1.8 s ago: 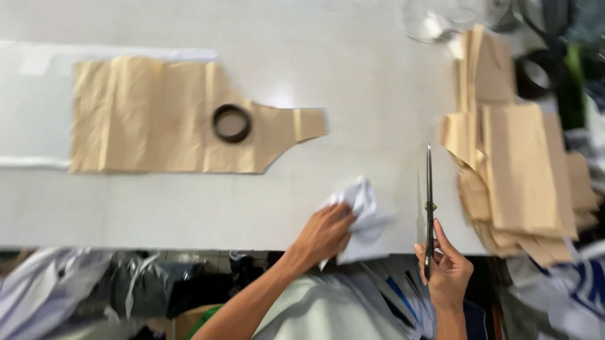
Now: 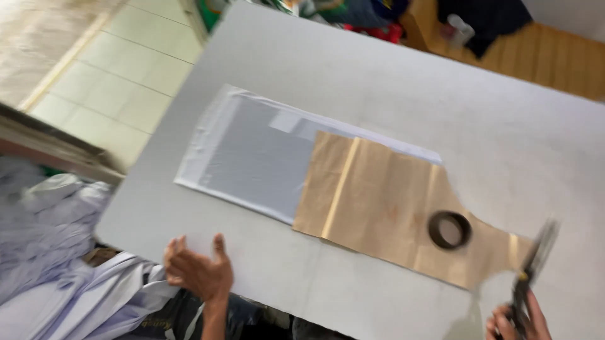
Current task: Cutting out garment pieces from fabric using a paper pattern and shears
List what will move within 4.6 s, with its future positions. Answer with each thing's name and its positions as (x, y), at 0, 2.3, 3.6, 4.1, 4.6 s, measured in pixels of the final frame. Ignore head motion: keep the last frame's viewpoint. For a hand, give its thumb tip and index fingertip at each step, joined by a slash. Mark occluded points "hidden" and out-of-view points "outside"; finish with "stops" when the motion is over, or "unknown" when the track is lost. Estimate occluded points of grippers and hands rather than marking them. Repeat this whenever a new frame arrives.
black tailor's shears: (525, 279) (488, 189) (483, 189) (471, 184) (462, 178)
right hand: (511, 308)/(517, 295) (533, 210)/(505, 190) (526, 212)/(500, 190) (511, 208)/(487, 185) (501, 202)/(478, 180)

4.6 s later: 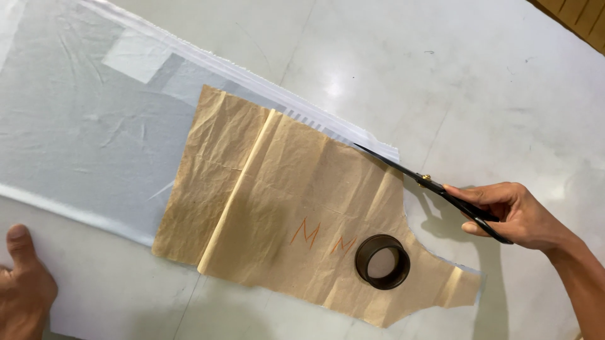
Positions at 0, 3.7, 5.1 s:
black tailor's shears: (426, 181) (366, 147) (340, 126)
left hand: (13, 225)/(30, 286) (25, 233)/outside (15, 234)/outside
right hand: (464, 229)/(446, 189) (399, 196)/(387, 157) (375, 174)/(360, 135)

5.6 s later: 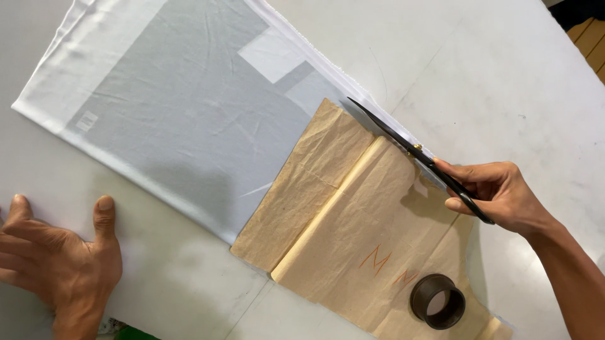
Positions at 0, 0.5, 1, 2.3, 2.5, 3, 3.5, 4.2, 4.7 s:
black tailor's shears: (417, 152) (411, 147) (400, 135) (374, 117) (369, 113) (359, 106) (352, 93) (338, 80) (325, 69)
right hand: (447, 205)/(437, 165) (443, 201)/(433, 160) (430, 189)/(422, 146) (404, 168)/(395, 129) (400, 165)/(390, 127) (389, 158)/(380, 117) (382, 144)/(373, 106) (369, 130)/(356, 94) (355, 121)/(344, 83)

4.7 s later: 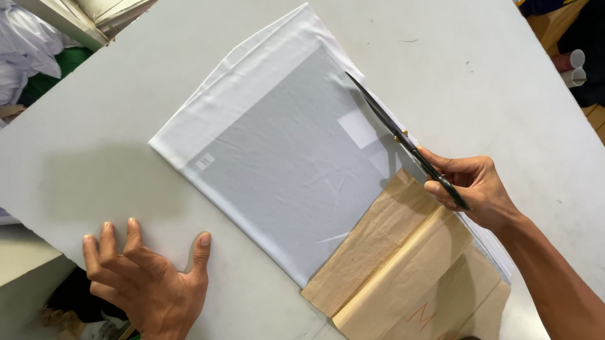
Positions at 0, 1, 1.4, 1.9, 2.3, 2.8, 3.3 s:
black tailor's shears: (402, 138) (390, 117) (382, 107) (372, 95) (369, 92) (358, 82) (374, 89)
right hand: (426, 188)/(416, 152) (413, 168)/(405, 133) (407, 155)/(396, 124) (399, 142)/(386, 113) (395, 135)/(383, 107) (383, 130)/(374, 95) (402, 133)/(392, 104)

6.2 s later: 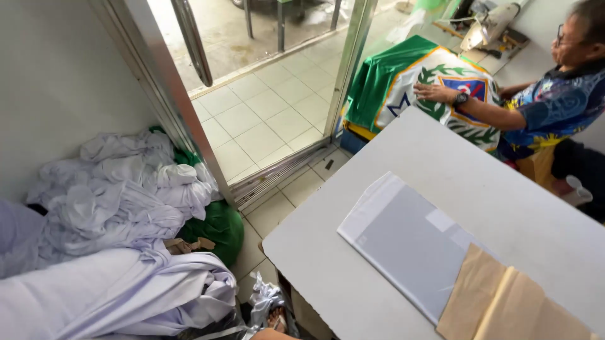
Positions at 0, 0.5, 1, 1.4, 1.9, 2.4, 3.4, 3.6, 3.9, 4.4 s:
black tailor's shears: hidden hidden outside outside (310, 290) (322, 279) (330, 269) (333, 266) (334, 263) (342, 259)

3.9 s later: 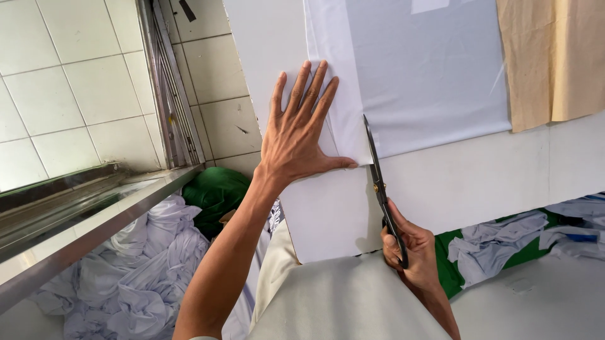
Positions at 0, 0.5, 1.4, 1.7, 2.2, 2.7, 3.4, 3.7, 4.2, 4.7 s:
black tailor's shears: (378, 185) (377, 169) (378, 142) (374, 129) (373, 111) (373, 101) (368, 76) (365, 69) (352, 76) (531, 196)
wide white fabric offcut: (342, 71) (342, 71) (342, 71) (342, 71) (342, 71) (342, 71) (342, 71) (342, 71) (322, 60) (230, 190)
left hand: (362, 167)/(337, 78) (361, 168)/(338, 77) (357, 167)/(338, 77) (356, 166)/(337, 78) (357, 165)/(337, 77) (357, 164)/(337, 76) (357, 165)/(336, 77) (356, 165)/(336, 77) (340, 125)/(329, 93) (224, 183)/(221, 174)
right hand: (386, 240)/(389, 201) (380, 216)/(386, 181) (389, 187)/(385, 154) (385, 175)/(383, 142) (386, 153)/(382, 124) (390, 143)/(380, 117) (383, 115)/(372, 93) (376, 109)/(375, 83) (356, 123)/(361, 92) (501, 240)/(537, 220)

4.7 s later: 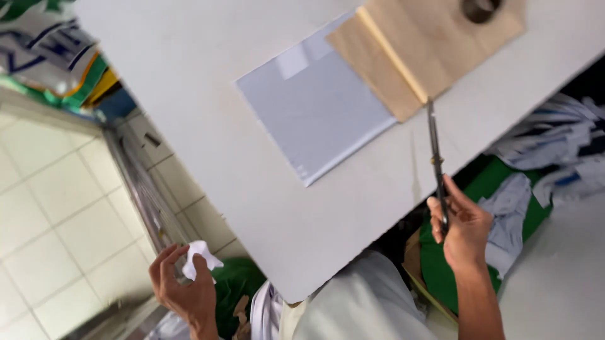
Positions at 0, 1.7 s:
black tailor's shears: (437, 161) (580, 2)
dark ring pattern weight: (480, 7) outside
right hand: (433, 205)/(448, 177) (473, 24)/outside

